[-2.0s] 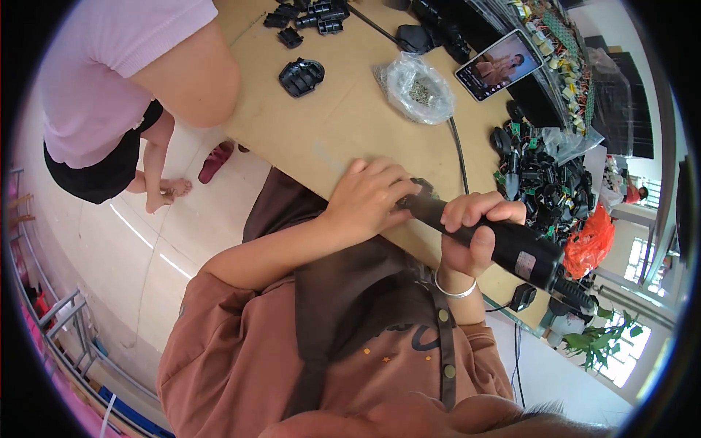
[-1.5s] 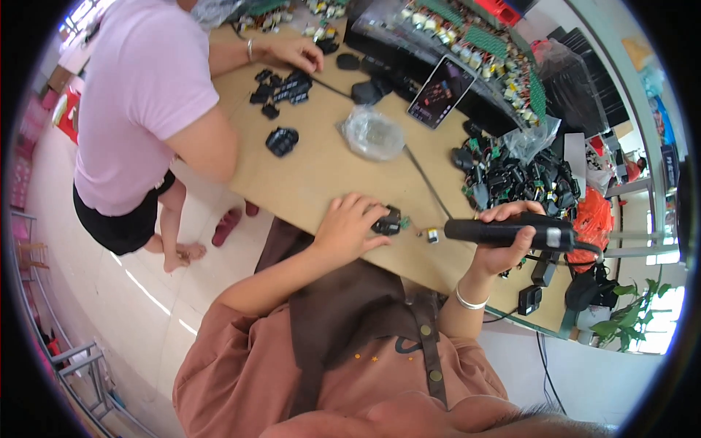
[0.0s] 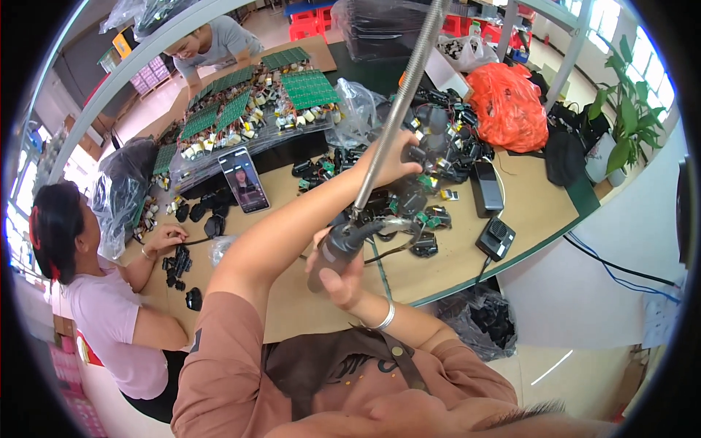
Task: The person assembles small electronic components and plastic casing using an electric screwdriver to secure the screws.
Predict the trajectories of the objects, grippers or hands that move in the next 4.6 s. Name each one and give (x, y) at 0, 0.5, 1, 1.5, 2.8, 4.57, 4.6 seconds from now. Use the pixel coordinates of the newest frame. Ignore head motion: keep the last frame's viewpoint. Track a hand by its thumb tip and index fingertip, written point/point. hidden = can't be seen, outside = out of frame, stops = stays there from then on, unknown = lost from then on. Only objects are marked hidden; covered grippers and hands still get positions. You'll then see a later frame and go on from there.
black electric screwdriver: (336, 252) (331, 240) (360, 234) (394, 218) stops
black plastic casing shell: (194, 298) (194, 298) (201, 295) (308, 292) (338, 296) (296, 304) (296, 305)
left hand: (415, 169)/(412, 145) (254, 196)/(255, 187) (202, 296)/(189, 286) (292, 305)/(282, 294) (214, 224)/(207, 213) (184, 200)/(179, 204) (185, 200)/(180, 204)
right hand: (316, 272)/(333, 232) (323, 249)/(332, 216) (361, 246)/(378, 212) (299, 303)/(295, 289) (421, 344)/(417, 343) (283, 301)/(283, 298) (283, 298)/(283, 296)

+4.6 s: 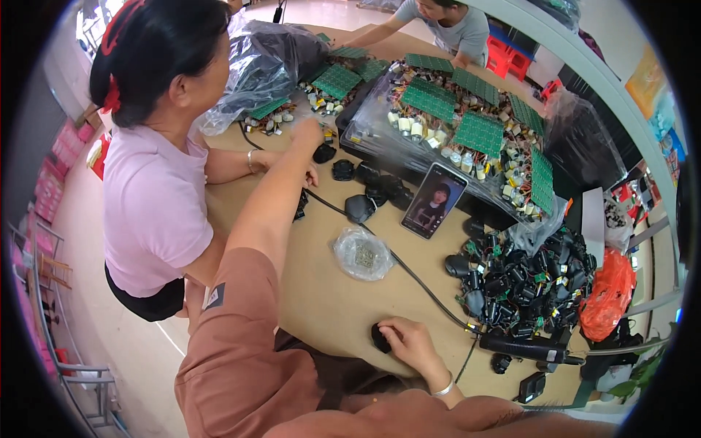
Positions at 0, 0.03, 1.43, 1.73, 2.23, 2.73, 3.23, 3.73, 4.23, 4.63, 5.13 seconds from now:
small motor with wired board and battery: hidden hidden (285, 223) (307, 223) (305, 251) (333, 287) (419, 346) (406, 332) (391, 337) stops
left hand: (321, 134)/(312, 133) (323, 135)/(313, 133) (282, 217)/(299, 214) (297, 222)/(305, 217) (307, 257)/(308, 246) (324, 291)/(329, 276) (381, 352)/(394, 325) (379, 350)/(389, 319) (379, 354)/(387, 325) (379, 352)/(382, 329) (377, 353)/(382, 332)
right hand: (380, 333)/(379, 328) (382, 331)/(381, 327) (314, 219)/(311, 211) (318, 206)/(318, 198) (341, 193)/(341, 185) (336, 303)/(334, 279) (417, 356)/(422, 344) (400, 342)/(406, 330) (390, 346)/(393, 336) (391, 345)/(393, 334) (391, 352)/(393, 342)

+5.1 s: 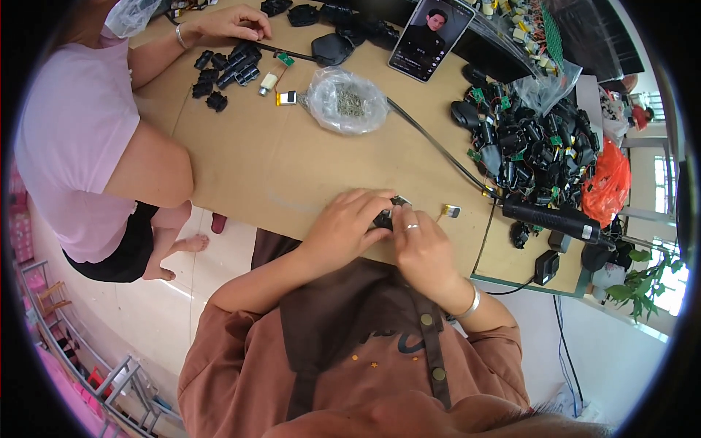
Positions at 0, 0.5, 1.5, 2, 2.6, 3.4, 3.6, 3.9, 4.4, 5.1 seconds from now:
black electric screwdriver: (550, 220) (550, 220) (550, 220) (550, 220) (550, 220) (549, 214) (554, 204) (559, 227) (549, 235) (534, 267)
small black plastic motor cover: hidden hidden (362, 172) (413, 201) (374, 214) (380, 205) (380, 205) (380, 205) (380, 205) hidden
left hand: (385, 235)/(388, 206) (379, 210)/(378, 201) (343, 172)/(339, 163) (384, 221)/(375, 193) (383, 234)/(379, 198) (342, 128)/(341, 118) (345, 103)/(342, 98) (353, 96)/(349, 93) (357, 94)/(357, 87) (412, 209)/(415, 207)
right hand: (401, 231)/(403, 217) (408, 219)/(410, 207) (406, 210)/(410, 188) (413, 215)/(420, 193) (389, 222)/(387, 207) (558, 227)/(569, 221) (561, 206)/(572, 196) (581, 229)/(582, 186) (570, 246)/(588, 191) (561, 288)/(577, 232)

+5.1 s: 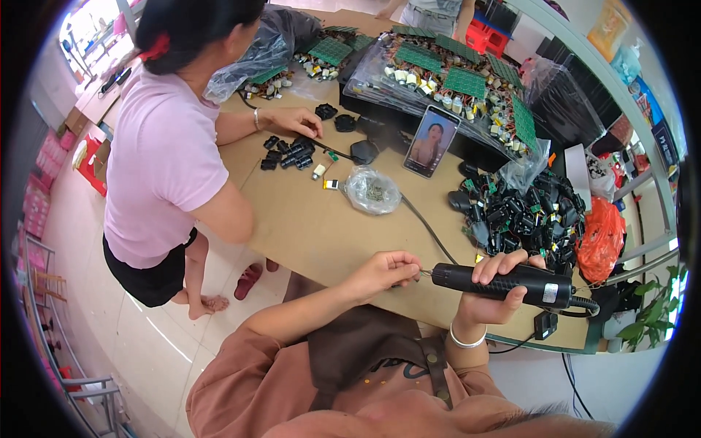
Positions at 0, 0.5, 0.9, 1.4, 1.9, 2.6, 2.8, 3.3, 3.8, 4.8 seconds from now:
black electric screwdriver: (502, 284) (497, 287) (471, 267) (446, 249) (438, 245) (435, 247) (433, 246) (436, 243) (488, 261) (494, 267)
left hand: (416, 268)/(419, 268) (409, 273)/(417, 278) (395, 288)/(392, 260) (393, 294)/(392, 276) (394, 295)/(392, 277) (394, 295)/(393, 278) (395, 296)/(394, 280) (396, 292)/(394, 275) (391, 289)/(390, 272) (385, 209)/(383, 207)
right hand: (525, 292)/(534, 255) (512, 301)/(529, 264) (480, 279)/(503, 238) (447, 258)/(469, 230) (444, 261)/(464, 228) (442, 261)/(461, 230) (440, 264)/(454, 234) (433, 253)/(452, 235) (489, 270)/(497, 233) (480, 256)/(500, 234)

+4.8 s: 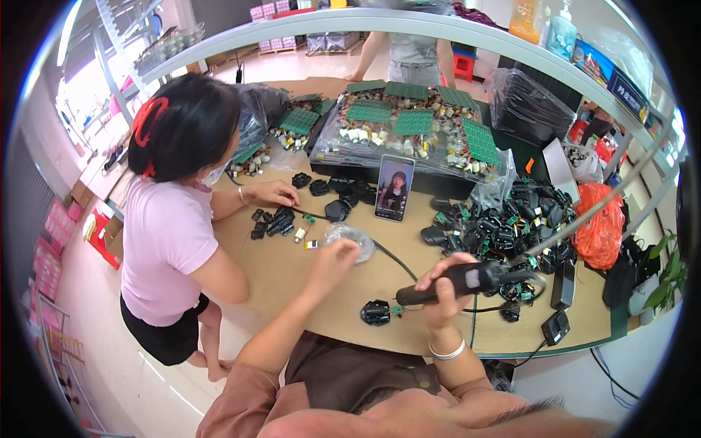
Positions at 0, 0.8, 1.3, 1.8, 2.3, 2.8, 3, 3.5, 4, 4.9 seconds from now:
black electric screwdriver: (450, 285) (455, 300) (443, 302) (422, 302) (418, 305) (416, 306) (409, 307) (472, 303) (488, 326) (485, 293)
black plastic casing shell: (376, 313) (376, 313) (368, 309) (371, 310) (371, 309) (371, 309) (370, 309) (371, 310) (476, 230) hidden
left hand: (359, 257)/(358, 255) (384, 310)/(389, 311) (372, 323)/(369, 300) (379, 329)/(378, 308) (379, 329)/(377, 307) (379, 331)/(378, 308) (378, 331)/(377, 308) (379, 328)/(375, 308) (479, 246)/(474, 219) (294, 223)/(291, 218)
right hand: (442, 279)/(461, 253) (460, 302)/(475, 264) (434, 303)/(454, 263) (398, 305)/(421, 269) (387, 311)/(405, 276) (383, 309)/(402, 286) (374, 307)/(395, 286) (463, 305)/(467, 267) (480, 328)/(489, 305) (488, 289)/(489, 268)

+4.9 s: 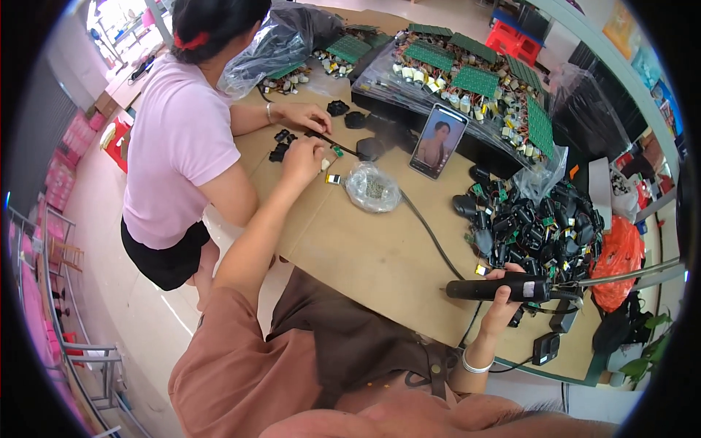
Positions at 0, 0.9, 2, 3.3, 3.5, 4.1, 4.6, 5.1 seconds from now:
black electric screwdriver: (498, 289) (537, 291) (537, 291) (537, 291) (537, 291) (537, 291) (531, 290) (506, 298)
black hexagonal casing shell: (370, 148) (370, 148) (370, 134) (400, 276) (401, 279) (396, 278) stops
small motor with wired board and battery: (325, 164) (393, 283) (446, 300) (407, 276) (406, 278) (399, 278) stops
small black plastic motor cover: hidden hidden hidden hidden hidden hidden (313, 154) (362, 244)
left hand: (322, 151)/(321, 144) (392, 290)/(388, 274) (379, 150)/(372, 125) (402, 292)/(406, 262) (400, 295)/(405, 265) (391, 295)/(391, 271) (320, 167)/(314, 151) (355, 242)/(358, 234)
right hand: (506, 288)/(512, 265) (396, 295)/(400, 270) (446, 312)/(447, 294) (416, 285)/(414, 273) (410, 295)/(410, 278) (542, 311)/(560, 316) (528, 285)/(547, 278) (511, 300)/(535, 271)

